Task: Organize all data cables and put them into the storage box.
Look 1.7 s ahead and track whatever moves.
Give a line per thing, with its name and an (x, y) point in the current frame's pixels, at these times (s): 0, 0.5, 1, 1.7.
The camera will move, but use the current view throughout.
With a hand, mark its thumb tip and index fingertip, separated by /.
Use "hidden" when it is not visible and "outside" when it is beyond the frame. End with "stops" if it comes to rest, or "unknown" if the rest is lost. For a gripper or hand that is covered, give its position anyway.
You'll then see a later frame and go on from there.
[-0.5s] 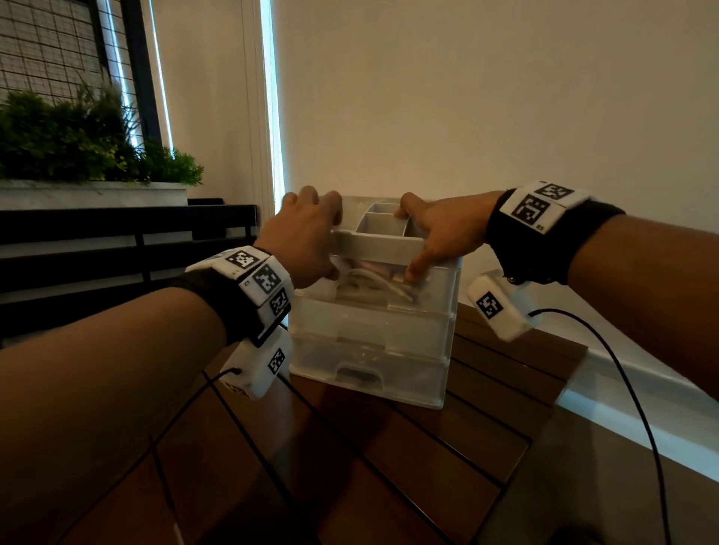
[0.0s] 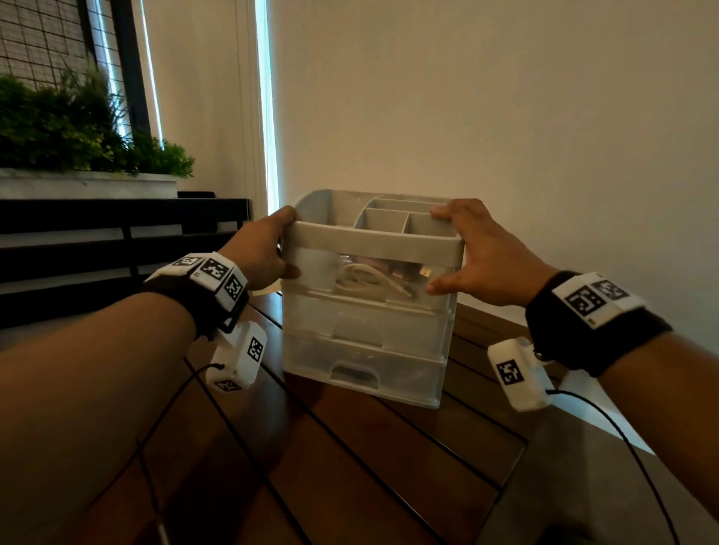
translucent plastic drawer storage box: (368, 298) (375, 298) (412, 281) (424, 273)
left hand: (300, 275)/(300, 231) (358, 215)/(290, 234) (395, 207)/(363, 228) (402, 225)/(377, 233)
right hand: (425, 290)/(434, 213) (412, 260)/(415, 215) (423, 244)/(425, 213) (426, 242)/(432, 212)

